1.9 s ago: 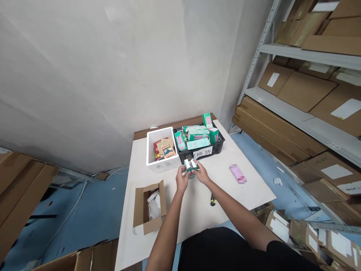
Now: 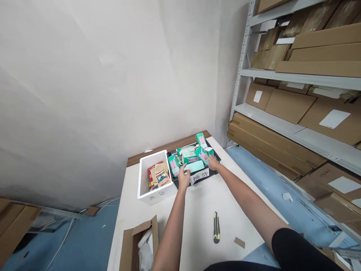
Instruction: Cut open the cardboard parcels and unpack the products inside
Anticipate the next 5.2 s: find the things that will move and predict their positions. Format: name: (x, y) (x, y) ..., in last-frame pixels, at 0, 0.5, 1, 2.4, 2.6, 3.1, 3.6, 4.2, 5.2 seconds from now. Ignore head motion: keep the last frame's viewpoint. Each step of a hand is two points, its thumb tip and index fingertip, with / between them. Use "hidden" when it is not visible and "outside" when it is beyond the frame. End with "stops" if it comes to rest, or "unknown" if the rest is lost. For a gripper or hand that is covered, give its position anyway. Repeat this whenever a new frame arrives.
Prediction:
open cardboard box with white padding: (141, 247) (141, 247) (148, 245) (247, 217) (316, 260) outside hidden hidden hidden
left hand: (189, 169)/(186, 163) (176, 191)/(177, 181) (152, 260)/(151, 240) outside outside outside outside outside unknown
right hand: (209, 165)/(206, 153) (194, 177)/(193, 161) (167, 236)/(163, 211) outside outside outside outside outside outside

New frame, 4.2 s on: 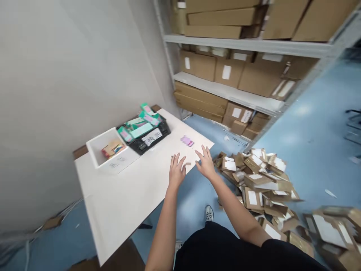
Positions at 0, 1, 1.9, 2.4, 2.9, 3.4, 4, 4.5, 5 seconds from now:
small cardboard parcel with white labels: hidden outside outside outside outside outside outside (135, 192) (135, 189)
left hand: (183, 166)/(186, 157) outside outside outside outside outside outside (132, 206)/(126, 200) (129, 204)/(128, 198)
right hand: (197, 161)/(194, 151) outside outside outside outside outside outside/(53, 269) (149, 192)/(150, 178) (148, 190)/(145, 183)

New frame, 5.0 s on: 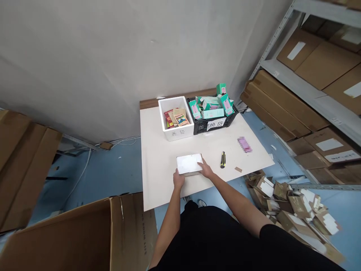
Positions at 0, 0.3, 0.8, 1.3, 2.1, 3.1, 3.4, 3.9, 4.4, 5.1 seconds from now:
small cardboard parcel with white labels: (190, 164) (190, 159) (192, 155) (202, 156) (202, 158) stops
black and yellow utility knife: (223, 160) (223, 160) (223, 160) (222, 157) (201, 151) (214, 168) (226, 164) (216, 155) (226, 158) (220, 160)
left hand: (182, 175)/(181, 168) (181, 157)/(179, 146) (194, 162)/(183, 151) (203, 164)/(195, 152) (204, 166)/(196, 152) (204, 165)/(196, 151) (205, 165)/(198, 152) (207, 168)/(198, 162) (207, 165)/(202, 156) (207, 165)/(201, 156)
right hand: (199, 172)/(197, 163) (202, 160)/(201, 157) (209, 156)/(209, 148) (222, 160)/(225, 159) (203, 155)/(199, 148) (219, 176)/(213, 169) (226, 170)/(226, 162) (211, 161)/(217, 151) (224, 155)/(224, 156) (218, 158)/(221, 167)

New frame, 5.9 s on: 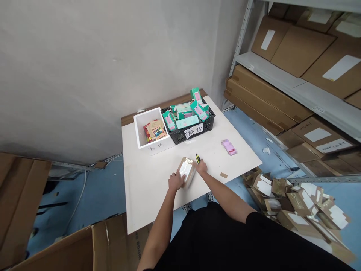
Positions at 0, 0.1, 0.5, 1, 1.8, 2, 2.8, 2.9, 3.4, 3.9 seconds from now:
small cardboard parcel with white labels: (186, 171) (188, 171) (191, 170) (190, 170) (190, 168) (190, 168) (186, 169) (181, 169) (163, 176) (167, 175)
black and yellow utility knife: (198, 160) (196, 155) (204, 173) (207, 157) (208, 170) (209, 171) (199, 166) (197, 168) (178, 172) (177, 172)
left hand: (184, 175)/(178, 170) (183, 176)/(180, 172) (190, 180)/(195, 165) (192, 177)/(190, 168) (192, 175)/(189, 167) (188, 170)/(185, 164) (174, 183)/(174, 171) (174, 186)/(177, 171) (157, 189)/(159, 181) (170, 183)/(165, 167)
right hand: (192, 163)/(198, 163) (192, 159)/(198, 158) (199, 175)/(205, 173) (206, 154)/(206, 160) (208, 167)/(212, 173) (205, 167)/(207, 171) (198, 161)/(197, 164) (195, 164)/(195, 167) (175, 168)/(175, 170) (175, 177)/(176, 168)

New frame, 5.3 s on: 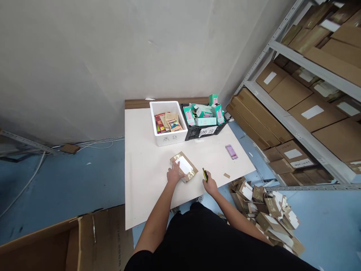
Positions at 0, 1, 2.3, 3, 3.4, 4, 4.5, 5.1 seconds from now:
small cardboard parcel with white labels: (184, 166) (184, 167) (185, 167) (189, 172) (184, 167) (185, 165) (184, 166) (189, 164)
black and yellow utility knife: (205, 175) (204, 174) (198, 176) (201, 179) (200, 160) (201, 172) (199, 174) (215, 161)
left hand: (185, 175)/(179, 162) (187, 174)/(186, 164) (181, 170)/(179, 163) (186, 180)/(194, 169) (188, 178)/(188, 166) (188, 173)/(187, 164) (188, 172)/(187, 163) (191, 165)/(187, 159)
right hand: (204, 181)/(205, 172) (204, 168)/(204, 171) (193, 169)/(197, 174) (195, 177)/(200, 177) (197, 161)/(201, 162) (201, 164)/(201, 174) (199, 171)/(203, 179) (219, 159)/(220, 159)

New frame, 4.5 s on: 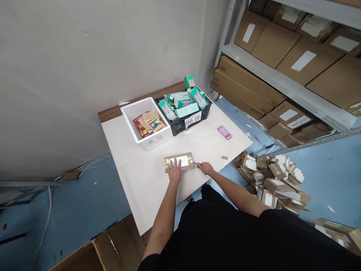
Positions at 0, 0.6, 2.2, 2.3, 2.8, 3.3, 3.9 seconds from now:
small cardboard parcel with white labels: (179, 163) (183, 160) (200, 158) stops
black and yellow utility knife: (197, 165) (211, 146) stops
left hand: (184, 168)/(181, 159) (185, 160)/(179, 155) (192, 163)/(183, 160) (195, 163)/(192, 159) (208, 167)/(204, 165) (210, 168)/(202, 162) (209, 167)/(200, 159)
right hand: (195, 164)/(201, 170) (213, 145)/(214, 144) unknown

